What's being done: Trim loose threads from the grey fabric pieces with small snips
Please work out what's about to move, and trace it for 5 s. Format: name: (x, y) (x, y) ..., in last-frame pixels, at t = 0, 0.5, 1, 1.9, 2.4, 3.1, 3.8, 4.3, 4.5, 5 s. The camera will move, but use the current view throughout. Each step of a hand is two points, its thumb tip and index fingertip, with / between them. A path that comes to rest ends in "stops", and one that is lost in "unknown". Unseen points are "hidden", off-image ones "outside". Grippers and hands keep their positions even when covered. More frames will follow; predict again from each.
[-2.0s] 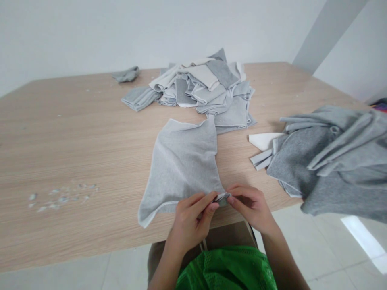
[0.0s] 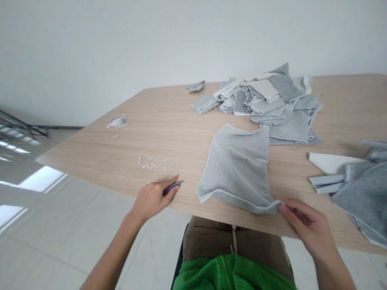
small purple-handled thread snips: (173, 186) (148, 177) (205, 191) (243, 199) (253, 202) (255, 204) (256, 218) (256, 223) (255, 225) (254, 216)
light grey square cloth: (238, 168) (237, 167) (240, 164) (241, 163) (240, 161) (239, 161) (239, 163) (241, 162) (242, 162) (248, 162)
left hand: (177, 187)/(177, 178) (157, 175)/(157, 164) (215, 193)/(220, 181) (249, 201)/(254, 193) (259, 206)/(266, 197) (257, 208)/(264, 197) (259, 217)/(273, 215) (261, 213)/(269, 216) (261, 215)/(269, 216) (263, 218)/(270, 205)
right hand: (279, 208)/(278, 207) (278, 209)/(275, 206) (278, 205)/(272, 205) (277, 205)/(271, 203) (279, 206)/(272, 205) (278, 209)/(275, 205) (279, 212)/(276, 207) (274, 220)/(275, 212) (277, 216)/(276, 211) (280, 218)/(280, 216)

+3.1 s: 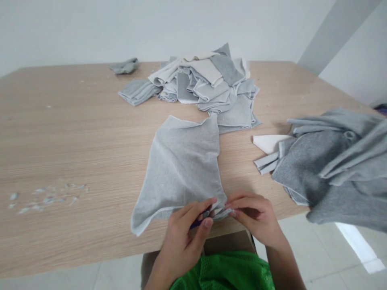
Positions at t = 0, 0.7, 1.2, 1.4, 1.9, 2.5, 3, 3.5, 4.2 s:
small purple-handled thread snips: (206, 215) (210, 231) (208, 243) (207, 245) (203, 236) (212, 224) (209, 225) (207, 220) (207, 221)
light grey square cloth: (182, 167) (184, 168) (186, 167) (187, 168) (191, 168) (198, 166) (197, 162) stops
left hand: (209, 220)/(215, 203) (214, 227)/(226, 220) (213, 224)/(221, 227) (215, 225)/(221, 227) (215, 232)/(221, 213) (222, 230)/(228, 219) (219, 231)/(224, 221) (214, 226)/(219, 217) (216, 225)/(220, 220)
right hand: (230, 213)/(226, 211) (231, 215)/(226, 216) (227, 227)/(226, 220) (229, 222)/(227, 219) (232, 224)/(231, 225) (232, 223)/(232, 226) (230, 222)/(230, 225) (227, 223)/(228, 225) (227, 223)/(227, 222)

